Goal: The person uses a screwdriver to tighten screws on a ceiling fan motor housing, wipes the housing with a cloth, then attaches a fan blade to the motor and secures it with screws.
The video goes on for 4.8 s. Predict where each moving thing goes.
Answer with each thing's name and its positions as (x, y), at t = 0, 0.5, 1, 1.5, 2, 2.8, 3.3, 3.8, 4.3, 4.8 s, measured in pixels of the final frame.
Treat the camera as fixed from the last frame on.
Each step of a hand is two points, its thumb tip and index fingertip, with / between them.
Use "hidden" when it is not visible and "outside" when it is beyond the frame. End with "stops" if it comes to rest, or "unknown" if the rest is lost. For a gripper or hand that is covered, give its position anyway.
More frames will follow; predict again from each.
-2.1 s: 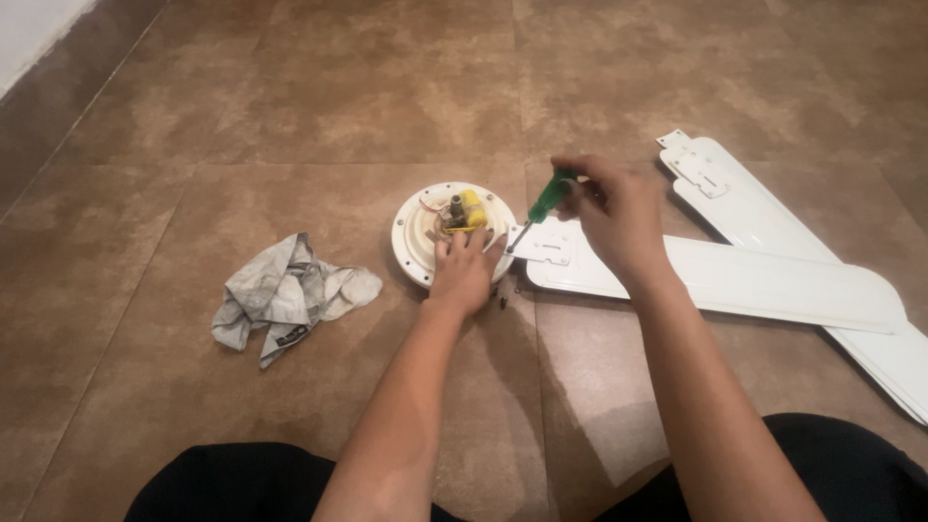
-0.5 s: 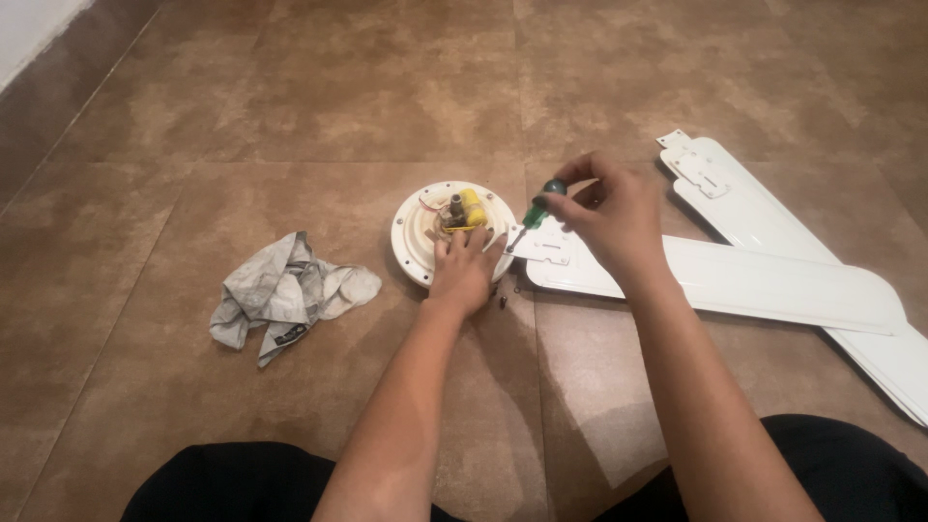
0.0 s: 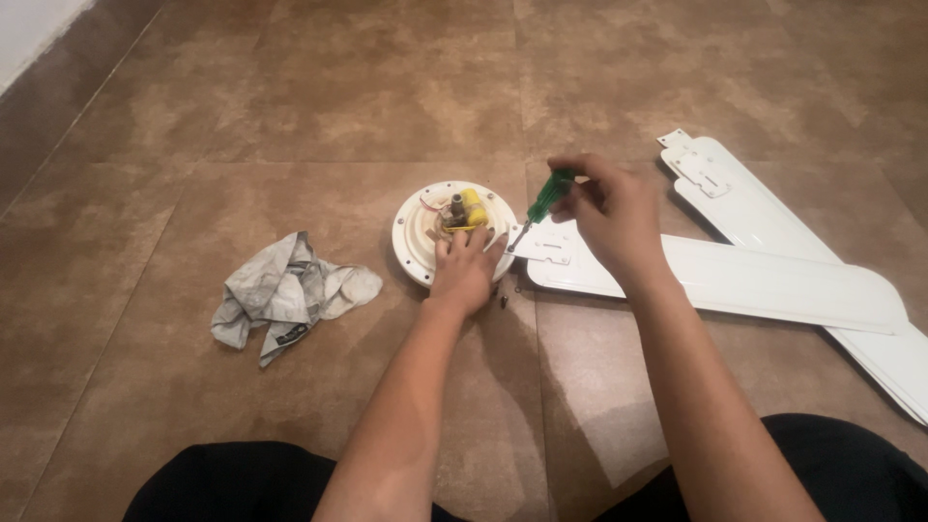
right hand: (565, 188)/(557, 161) (559, 190)/(554, 163) (551, 192)/(557, 176) (546, 197)/(560, 180) (548, 196)/(565, 184) (544, 195)/(557, 182) (552, 198)/(557, 178) (562, 192)/(546, 165) (544, 196)/(558, 182) (561, 199)/(551, 166)

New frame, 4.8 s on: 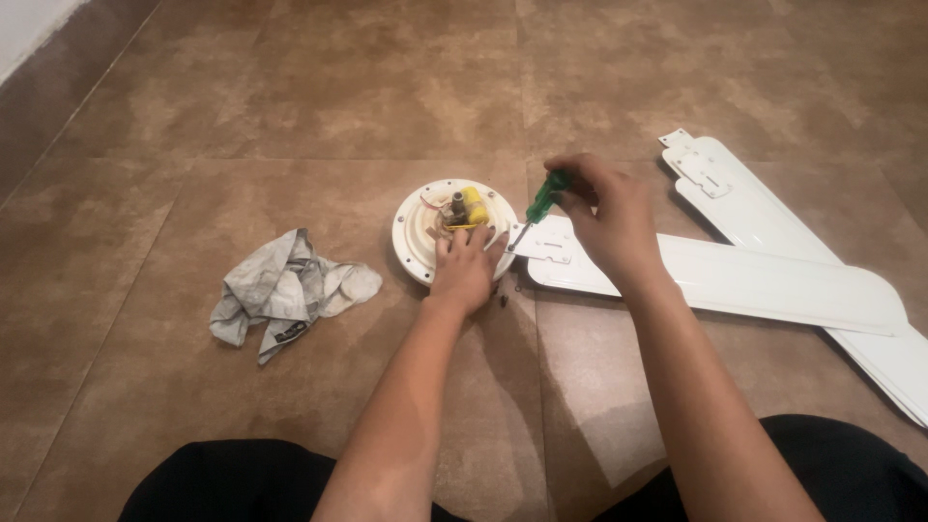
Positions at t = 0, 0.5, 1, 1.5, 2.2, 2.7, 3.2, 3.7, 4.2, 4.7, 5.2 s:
green-handled screwdriver: (538, 209) (541, 207) (539, 208) (538, 211) (538, 206) (544, 193) (626, 98) stops
left hand: (486, 262)/(506, 235) (481, 264)/(505, 235) (484, 263)/(507, 235) (485, 263)/(507, 235) (487, 261)/(507, 237) (487, 263)/(507, 238) (487, 271)/(510, 237) (502, 282)/(508, 233) (507, 280)/(502, 235) (511, 265)/(505, 227) (510, 265)/(505, 227)
right hand: (564, 197)/(554, 164) (564, 193)/(558, 162) (557, 192)/(554, 162) (541, 196)/(568, 182) (561, 186)/(559, 161) (543, 199)/(569, 181) (568, 225)/(570, 199) (591, 211)/(587, 195) (588, 215)/(593, 203) (603, 165)/(617, 139) (591, 158)/(610, 149)

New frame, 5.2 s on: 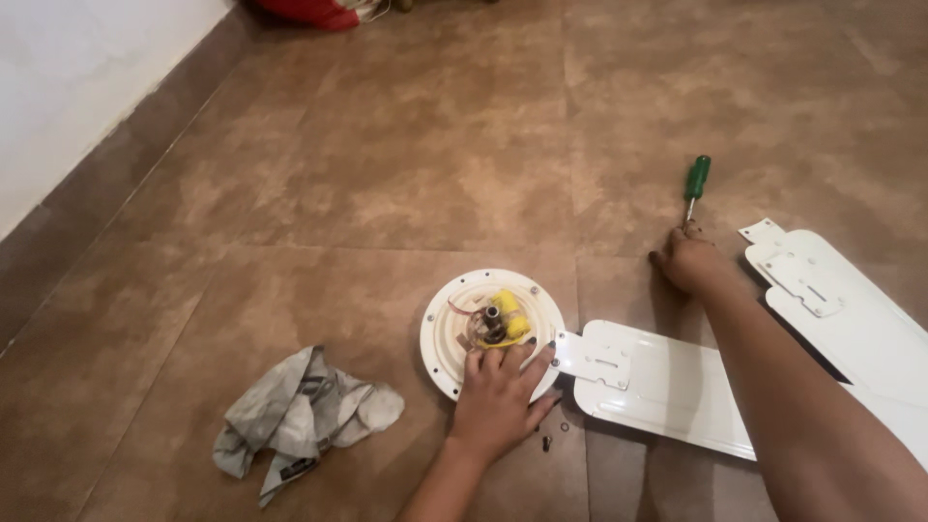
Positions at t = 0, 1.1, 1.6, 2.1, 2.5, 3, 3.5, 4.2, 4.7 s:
green-handled screwdriver: (695, 193) (628, 335) (605, 375) (597, 372) (596, 375) (596, 373) (599, 368) (600, 369) (602, 408)
left hand: (554, 400)/(548, 352) (530, 383)/(548, 356) (533, 389)/(553, 364) (531, 393)/(552, 371) (527, 398)/(545, 355) (550, 357)/(565, 323) (587, 355)/(595, 305) (631, 341)/(635, 302) (627, 344)/(635, 305)
right hand: (652, 251)/(673, 239) (581, 352)/(579, 344) (577, 372)/(572, 364) (576, 370)/(573, 361) (572, 372)/(568, 360) (573, 371)/(570, 360) (574, 370)/(572, 358) (582, 363)/(581, 361) (562, 383)/(565, 335)

